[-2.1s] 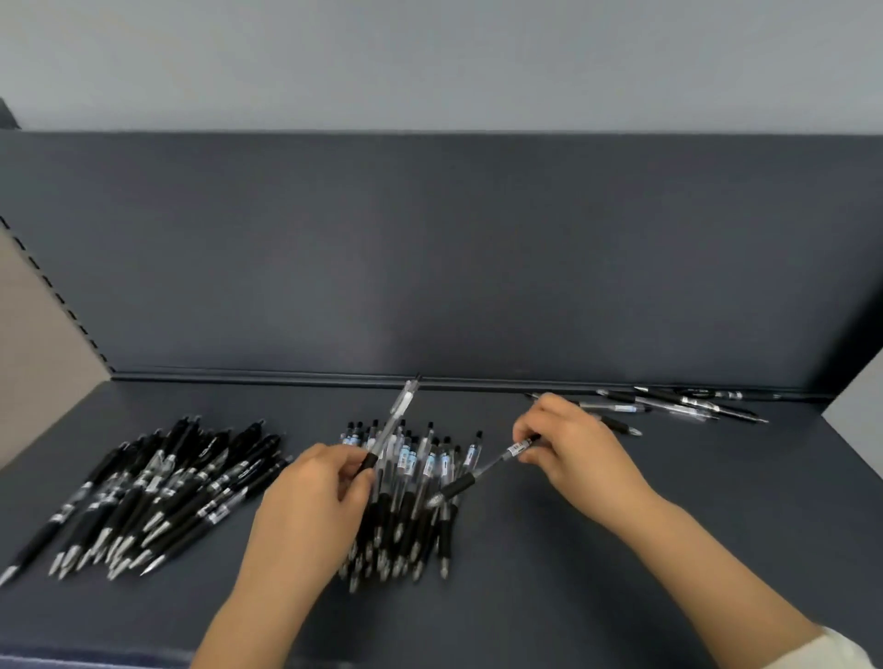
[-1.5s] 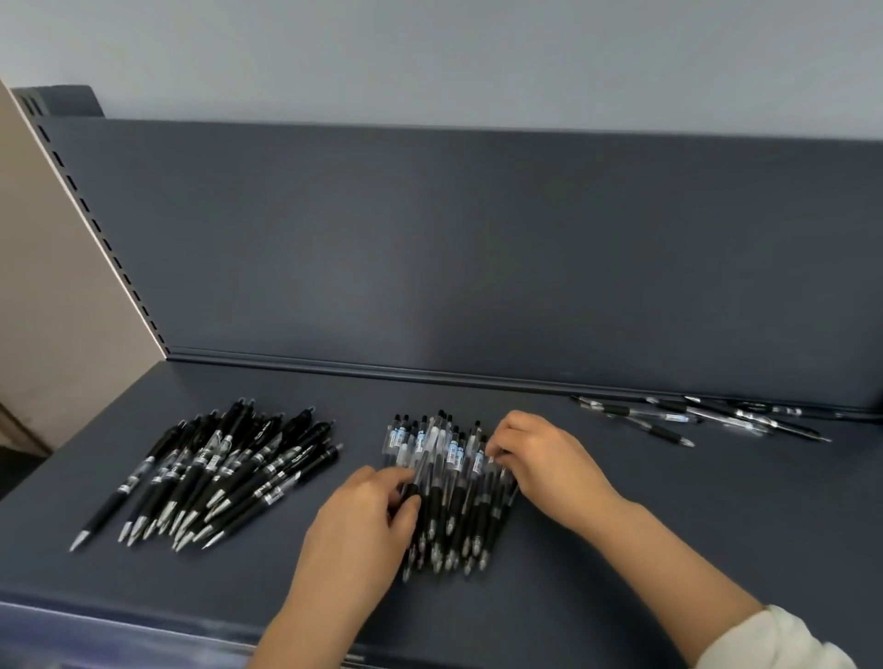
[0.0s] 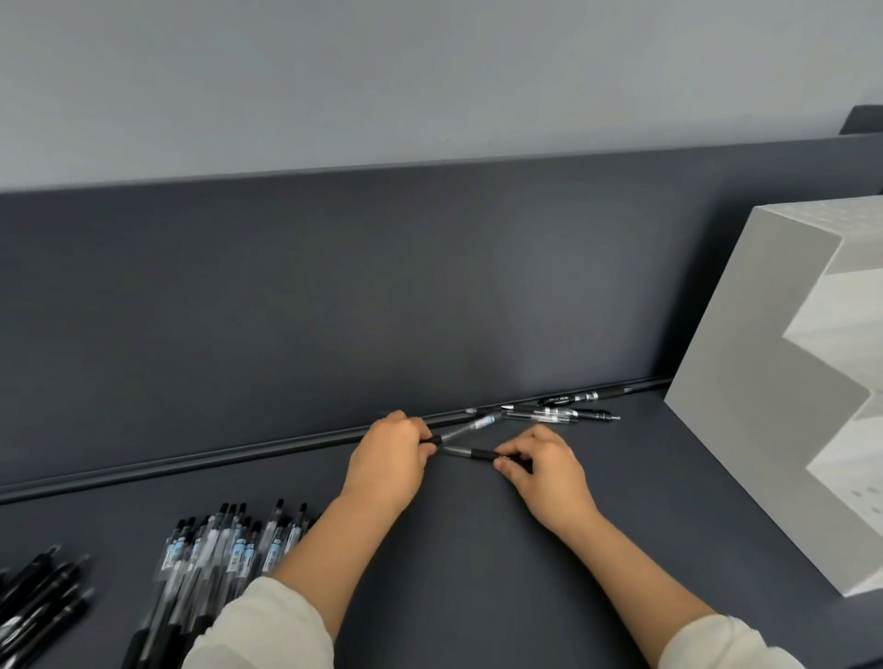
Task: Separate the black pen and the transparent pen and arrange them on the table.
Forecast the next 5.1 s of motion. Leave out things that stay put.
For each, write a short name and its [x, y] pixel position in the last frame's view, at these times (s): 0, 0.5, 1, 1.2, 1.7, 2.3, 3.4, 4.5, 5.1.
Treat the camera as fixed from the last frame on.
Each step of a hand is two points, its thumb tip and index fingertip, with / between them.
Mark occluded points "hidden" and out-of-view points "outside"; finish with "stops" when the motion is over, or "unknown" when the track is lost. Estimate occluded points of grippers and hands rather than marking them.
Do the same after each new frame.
transparent pen with black grip: [448, 435] [348, 433] [222, 539] [219, 578] hidden hidden hidden hidden hidden
transparent pen with black grip: [483, 455] [460, 452] [365, 493] [320, 551] [345, 564] [329, 568] [342, 559] stops
transparent pen with black grip: [527, 415] [527, 415] [527, 415] [527, 415] [527, 415] [527, 415] [515, 425] [321, 505] hidden
black pen with silver bands: [563, 411] [563, 411] [563, 411] [563, 411] [563, 411] [563, 411] [556, 415] [472, 444] [337, 481]
left hand: [431, 437]/[429, 432] [322, 456]/[321, 452] [216, 573]/[205, 590] [221, 594]/[230, 559] [262, 599]/[270, 557] [291, 624]/[285, 604] [497, 430]/[495, 397] [302, 530]/[311, 513] [236, 580]/[241, 554]
right hand: [494, 456]/[494, 447] [478, 454]/[478, 437] [378, 501]/[373, 480] [320, 568]/[315, 533] [327, 591]/[348, 520] [316, 584]/[326, 531] [596, 426]/[596, 406] [500, 434]/[497, 422] [362, 429]/[354, 418]

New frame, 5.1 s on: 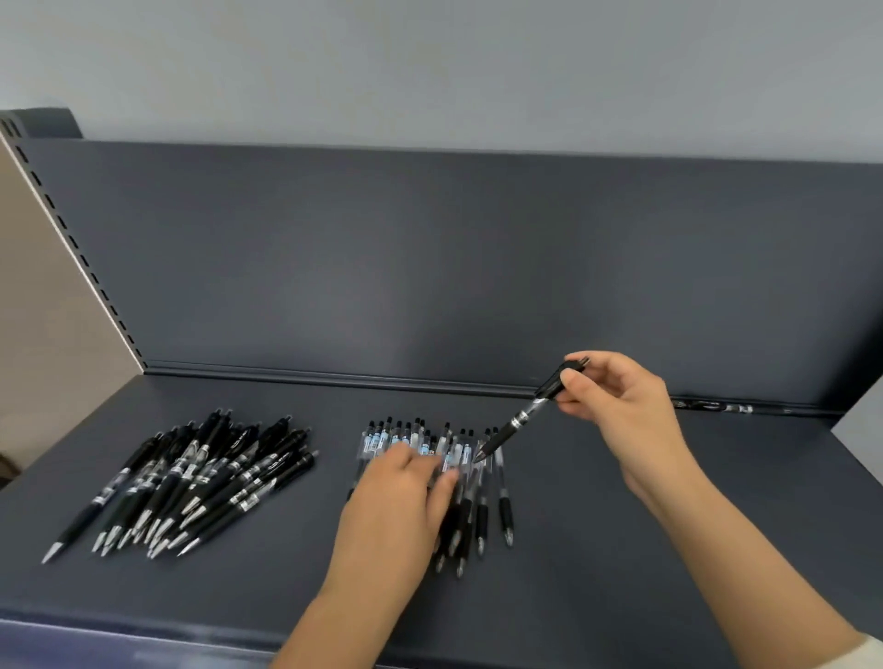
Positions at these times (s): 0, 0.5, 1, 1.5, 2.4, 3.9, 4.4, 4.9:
black pen with silver bands: [527, 412] [389, 438] [236, 468] hidden hidden hidden hidden hidden
black pen with silver bands: [735, 408] [735, 408] [735, 408] [735, 408] [735, 408] [551, 491] [464, 460] [292, 432]
left hand: [457, 460]/[448, 447] [392, 459]/[387, 468] [248, 496]/[242, 470] [234, 503]/[238, 488] [554, 435]/[552, 413] [427, 449]/[406, 431] [393, 456]/[377, 429] [294, 388]/[280, 431]
right hand: [564, 372]/[562, 360] [492, 411]/[494, 394] [477, 468]/[492, 438] [468, 464]/[483, 435] [657, 454]/[665, 428] [538, 468]/[538, 447] [449, 443]/[450, 426] [378, 435]/[378, 426]

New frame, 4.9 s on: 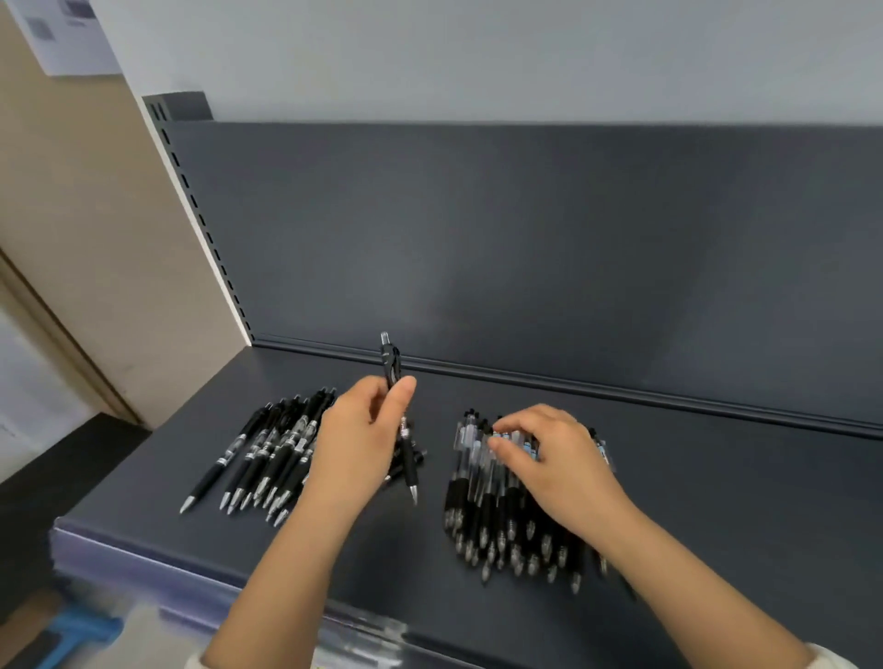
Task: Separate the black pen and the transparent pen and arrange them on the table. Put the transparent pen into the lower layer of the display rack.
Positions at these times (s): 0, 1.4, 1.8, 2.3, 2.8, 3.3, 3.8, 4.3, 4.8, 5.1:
bunch of transparent pens: hidden hidden hidden hidden [463, 463] [449, 440] [560, 438] [687, 488] [758, 514] [761, 533]
small bunch of transparent pens: hidden hidden hidden hidden [584, 502] [649, 515] [705, 515] [774, 521] [820, 537] [840, 543]
left hand: [408, 376]/[391, 417] [488, 456]/[460, 430] [498, 461]/[465, 471] [503, 461]/[456, 468] [478, 458]/[455, 434] [463, 438]/[451, 419] [584, 449]/[574, 458] [731, 517]/[706, 503] [793, 556]/[780, 525] [789, 579]/[784, 551]
right hand: [489, 432]/[486, 421] [584, 467]/[617, 457] [553, 472]/[600, 456] [541, 472]/[576, 470] [562, 476]/[571, 467] [626, 476]/[616, 462] [687, 471]/[688, 454] [767, 474]/[757, 455] [814, 485]/[790, 469] [839, 490]/[825, 468]

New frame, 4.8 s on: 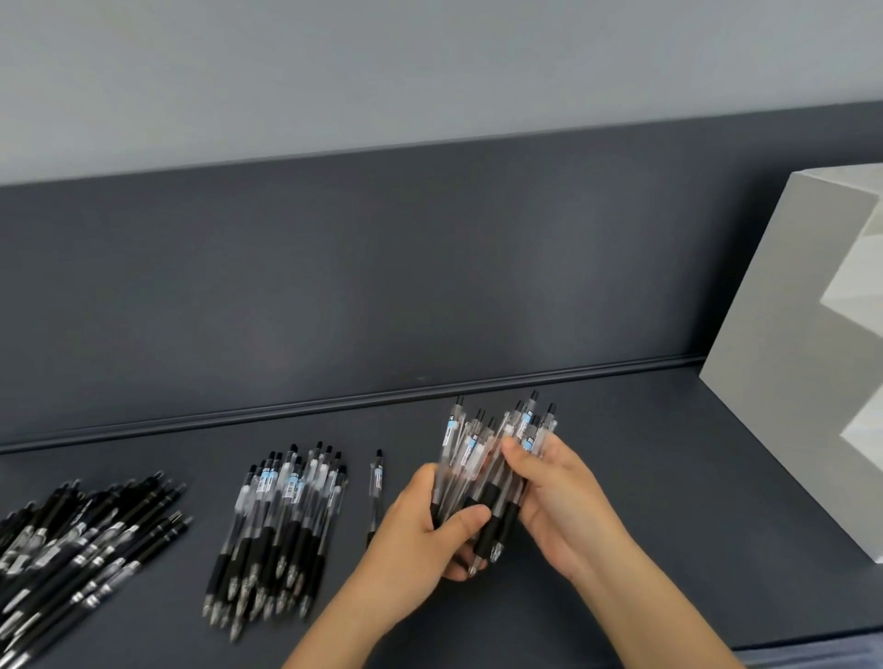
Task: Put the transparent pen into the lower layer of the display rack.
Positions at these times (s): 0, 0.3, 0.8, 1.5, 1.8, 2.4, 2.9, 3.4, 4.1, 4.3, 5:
bunch of transparent pens: [459, 479] [457, 496] [424, 539] [527, 578] [748, 648] outside outside outside outside outside [863, 463]
small bunch of transparent pens: [512, 480] [516, 482] [511, 544] [650, 625] outside outside outside outside outside outside outside
left hand: [485, 506]/[476, 482] [476, 529]/[475, 505] [444, 570]/[444, 542] [550, 620]/[554, 590] outside outside outside outside outside outside outside/[866, 500]
right hand: [501, 438]/[489, 429] [511, 438]/[501, 422] [495, 487]/[488, 478] [626, 538]/[627, 504] outside outside outside outside outside outside outside

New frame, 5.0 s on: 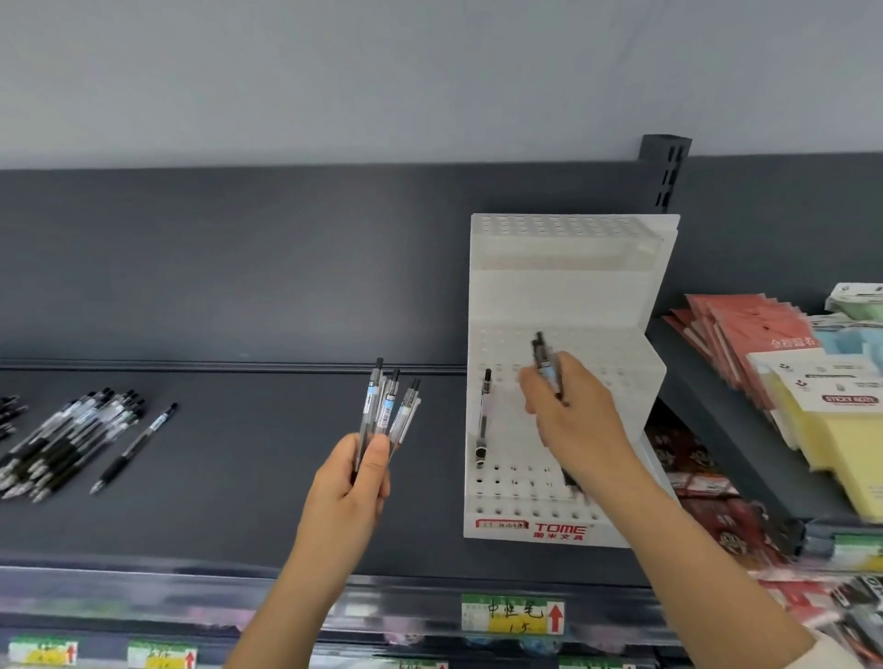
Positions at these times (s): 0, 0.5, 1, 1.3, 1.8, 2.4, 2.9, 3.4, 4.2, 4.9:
bunch of transparent pens: [378, 435] [456, 467] [448, 477] [421, 460] [374, 441] [405, 459] [437, 475] [396, 458] [396, 459] [443, 483]
small bunch of transparent pens: [556, 400] [512, 487] [484, 481] hidden hidden hidden hidden hidden hidden hidden
transparent pen with black grip: hidden hidden [490, 466] [471, 446] [507, 389] [495, 422] stops
transparent pen with black grip: hidden hidden hidden hidden hidden hidden [475, 451] [553, 402] [518, 421] [518, 420]
left hand: [380, 432]/[387, 465] [488, 492]/[483, 487] [476, 511]/[477, 506] [442, 484]/[446, 487] [397, 460]/[399, 477] [424, 478]/[430, 481] [455, 500]/[462, 502] [420, 485]/[417, 491] [415, 490]/[414, 489] [460, 512]/[478, 510]
right hand: [522, 362]/[528, 388] [508, 414]/[485, 412] [492, 409]/[462, 416] [490, 421]/[479, 419] [517, 367]/[521, 363] [500, 405]/[513, 397] [484, 436]/[471, 430] [557, 372]/[577, 378] [520, 393]/[521, 396] [496, 445]/[482, 433]

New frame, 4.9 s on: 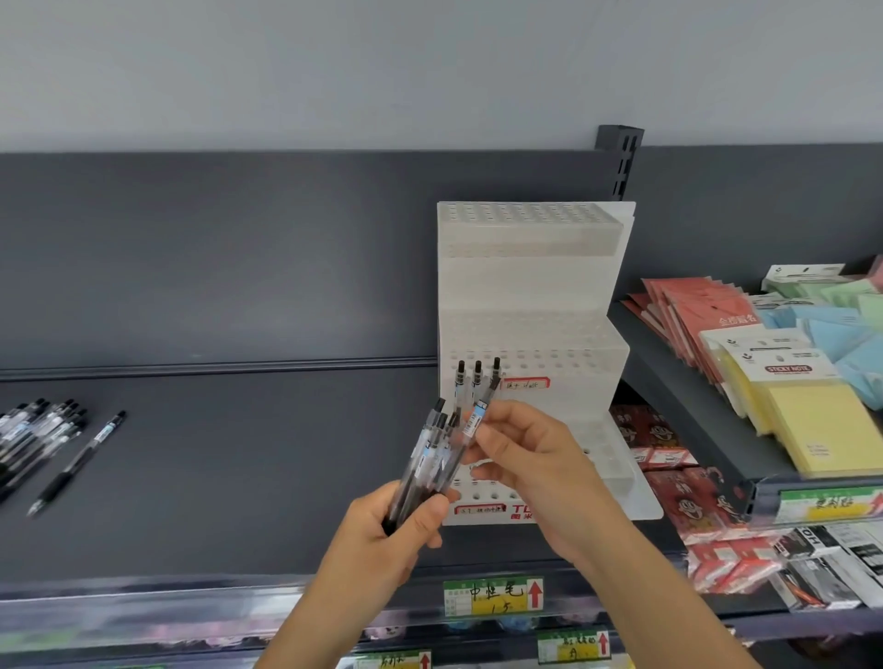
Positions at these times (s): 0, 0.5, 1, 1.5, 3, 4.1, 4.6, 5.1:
bunch of transparent pens: [424, 472] [374, 455] [378, 462] [431, 464] [408, 457] [408, 459] [416, 463] [469, 502]
transparent pen with black grip: [465, 439] [545, 370] [511, 405] stops
transparent pen with black grip: hidden hidden hidden [448, 458] [528, 405] stops
transparent pen with black grip: hidden hidden hidden hidden hidden [581, 362] [549, 405] [559, 403]
left hand: [442, 498]/[460, 495] [401, 473]/[418, 468] [402, 481]/[421, 467] [442, 477]/[461, 475] [405, 470]/[434, 476] [409, 473]/[432, 463] [416, 478]/[439, 465] [489, 501]/[512, 483]
right hand: [474, 430]/[460, 419] [554, 352]/[551, 349] [515, 395]/[510, 391] [450, 450]/[450, 441] [528, 385]/[528, 386] [595, 339]/[589, 340] [558, 387]/[553, 389] [496, 453]/[495, 449]

